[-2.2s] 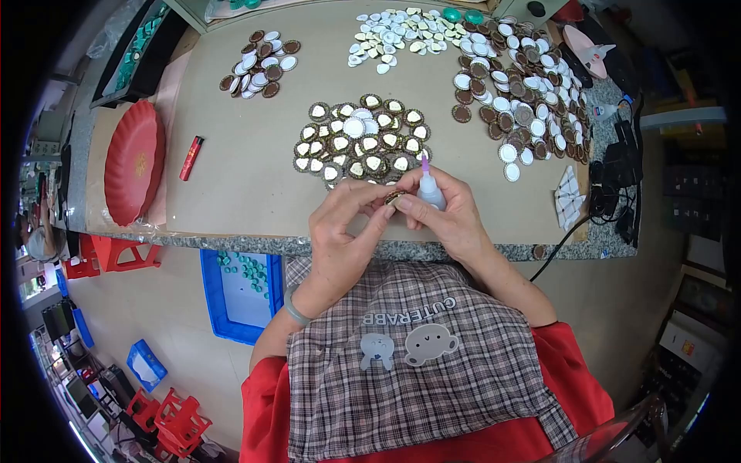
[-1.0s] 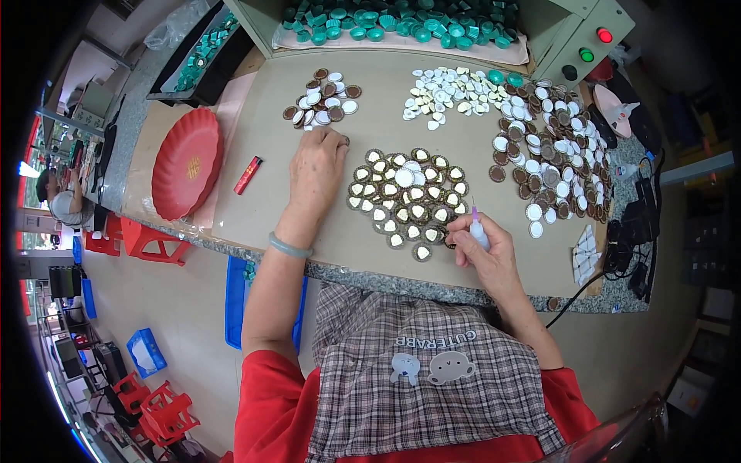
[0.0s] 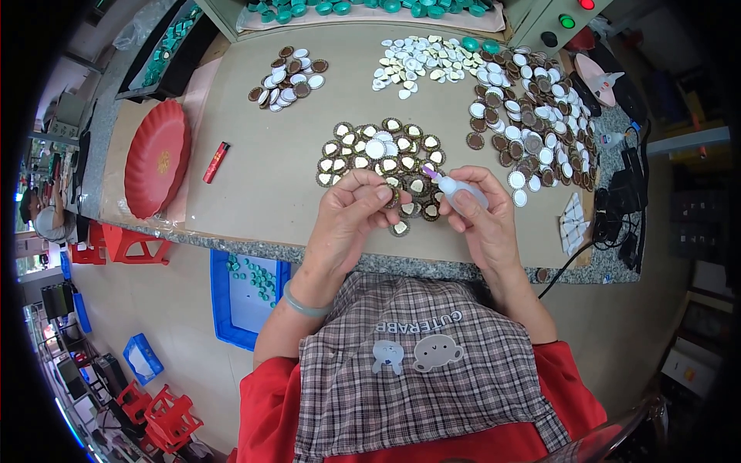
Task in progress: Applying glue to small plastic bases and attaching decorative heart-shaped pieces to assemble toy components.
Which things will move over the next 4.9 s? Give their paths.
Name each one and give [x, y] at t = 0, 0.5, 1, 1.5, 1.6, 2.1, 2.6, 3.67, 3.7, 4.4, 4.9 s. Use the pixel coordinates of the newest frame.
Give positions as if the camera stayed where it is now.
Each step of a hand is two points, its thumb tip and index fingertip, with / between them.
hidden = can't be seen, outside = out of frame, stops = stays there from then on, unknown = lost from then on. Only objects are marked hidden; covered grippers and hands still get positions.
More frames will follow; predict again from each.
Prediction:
small glue bottle with purple nozzle: [460, 191] [468, 187] [474, 183] [481, 192] [482, 199] [474, 211] [471, 217] [466, 214] [466, 214] [462, 214] [456, 148]
brown round plastic base: [390, 196] [388, 201] [399, 202] [402, 205] [402, 206] [401, 209] [398, 205] [404, 206] [404, 206] [398, 201] [387, 204]
left hand: [386, 189]/[389, 181] [390, 206]/[402, 185] [386, 199]/[405, 175] [386, 205]/[406, 182] [388, 206]/[404, 183] [388, 210]/[404, 187] [386, 208]/[399, 183] [392, 209]/[405, 183] [392, 209]/[405, 184] [387, 205]/[398, 180] [371, 206]/[391, 183]
right hand: [457, 194]/[452, 175] [471, 183]/[471, 167] [485, 178]/[475, 159] [483, 189]/[487, 164] [489, 197]/[490, 169] [470, 217]/[486, 183] [459, 223]/[483, 194] [455, 218]/[476, 191] [455, 217]/[477, 191] [455, 217]/[473, 187] [444, 160]/[446, 139]

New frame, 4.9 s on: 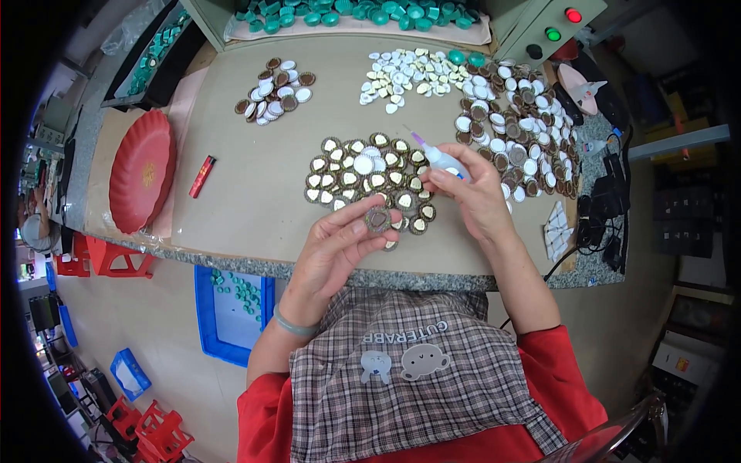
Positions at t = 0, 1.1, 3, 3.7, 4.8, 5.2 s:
small glue bottle with purple nozzle: [445, 162] [441, 128] [427, 225] [435, 239] [440, 231] [438, 238]
brown round plastic base: [377, 219] [373, 225] [397, 230] [402, 234] stops
gold heart-shaped piece: hidden [411, 146] [397, 231] [402, 236] stops
left hand: [362, 222]/[380, 197] [359, 229]/[373, 200] [395, 240]/[400, 216] [396, 245]/[399, 220] [398, 245]/[398, 223] [393, 241]/[397, 226]
right hand: [433, 174]/[434, 152] [418, 143]/[416, 144] [404, 231]/[414, 218] [407, 241]/[411, 232] stops

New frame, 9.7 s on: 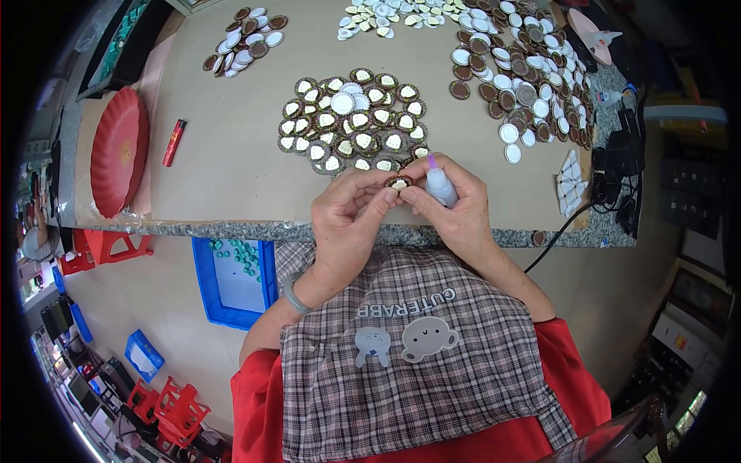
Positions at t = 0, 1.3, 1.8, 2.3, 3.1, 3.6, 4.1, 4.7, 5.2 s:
brown round plastic base: [398, 183] [404, 181] [406, 185] [406, 186] [411, 195] [406, 189] [392, 180] stops
gold heart-shaped piece: [398, 185] [404, 184] [404, 187] [405, 189] [410, 199] [403, 192] [392, 183] stops
left hand: [391, 192]/[391, 176] [392, 198]/[393, 173] [394, 198]/[393, 176] [393, 195]/[392, 186] [398, 196]/[401, 196] [398, 200]/[391, 193] [383, 191]/[379, 176] [385, 194]/[383, 174] [387, 190]/[385, 179]
right hand: [405, 191]/[408, 177] [406, 188]/[402, 175] [411, 183]/[406, 178] [406, 193]/[404, 183] [414, 202]/[415, 191] [404, 192]/[407, 182] [404, 189]/[398, 174] [404, 187]/[407, 156] [402, 190]/[408, 164]

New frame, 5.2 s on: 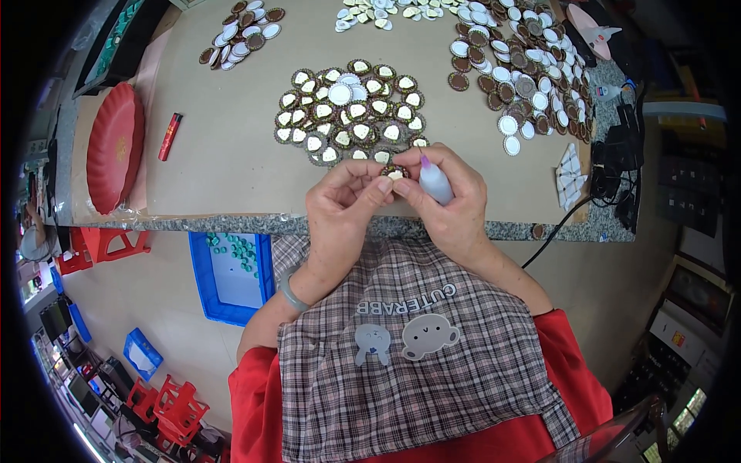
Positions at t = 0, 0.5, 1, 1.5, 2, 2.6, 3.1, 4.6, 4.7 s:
small glue bottle with purple nozzle: [433, 181] [449, 162] [446, 167] [447, 161] [438, 174] [442, 165] [442, 167] [476, 141] [477, 142]
brown round plastic base: [394, 174] [393, 181] [394, 179] [403, 175] [395, 183] [329, 135] hidden hidden hidden
gold heart-shaped piece: [395, 176] [393, 182] [394, 180] [403, 176] [396, 184] [330, 136] hidden hidden hidden
left hand: [386, 185]/[384, 173] [378, 181]/[385, 177] [380, 181]/[384, 179] [379, 186]/[389, 167] [389, 188]/[390, 179] [324, 139]/[327, 124] [258, 46]/[258, 32] [347, 165]/[364, 128] [344, 164]/[362, 127]
right hand: [401, 184]/[407, 158] [415, 178]/[406, 164] [413, 181]/[407, 166] [418, 176]/[412, 153] [405, 188]/[404, 176] [407, 174]/[407, 157] [411, 175]/[410, 165] [466, 142]/[479, 107] [469, 142]/[480, 107]

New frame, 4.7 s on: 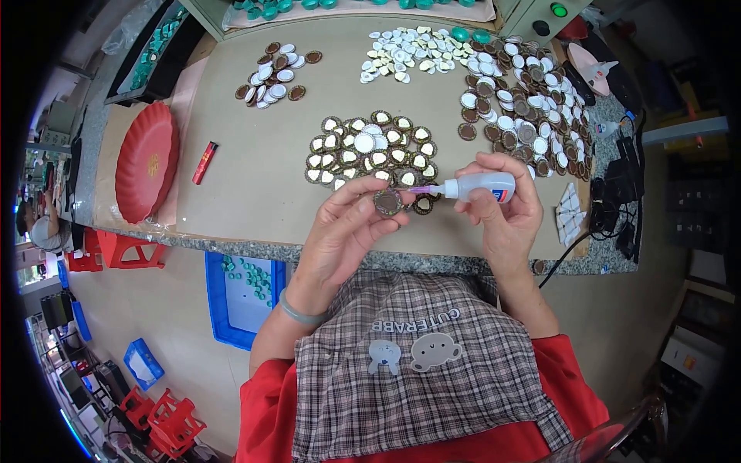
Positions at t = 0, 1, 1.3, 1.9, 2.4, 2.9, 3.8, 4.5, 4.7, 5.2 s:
small glue bottle with purple nozzle: [479, 186] [467, 215] [465, 217] [459, 221] [461, 217] [456, 223] [442, 95] [435, 83] [445, 146] [438, 194]
brown round plastic base: [388, 203] [392, 207] [393, 208] [394, 202] [397, 208] [394, 202] [377, 200] [368, 203] [377, 198] [396, 210]
gold heart-shaped piece: hidden hidden hidden hidden hidden hidden hidden [401, 97] [406, 161] [399, 212]
right hand: [472, 187]/[483, 155] [456, 223]/[478, 177] [452, 225]/[479, 181] [444, 228]/[468, 185] [446, 226]/[472, 184] [442, 231]/[466, 191] [425, 109]/[434, 93] [409, 100]/[413, 96] [415, 158]/[414, 157] [408, 207]/[415, 195]

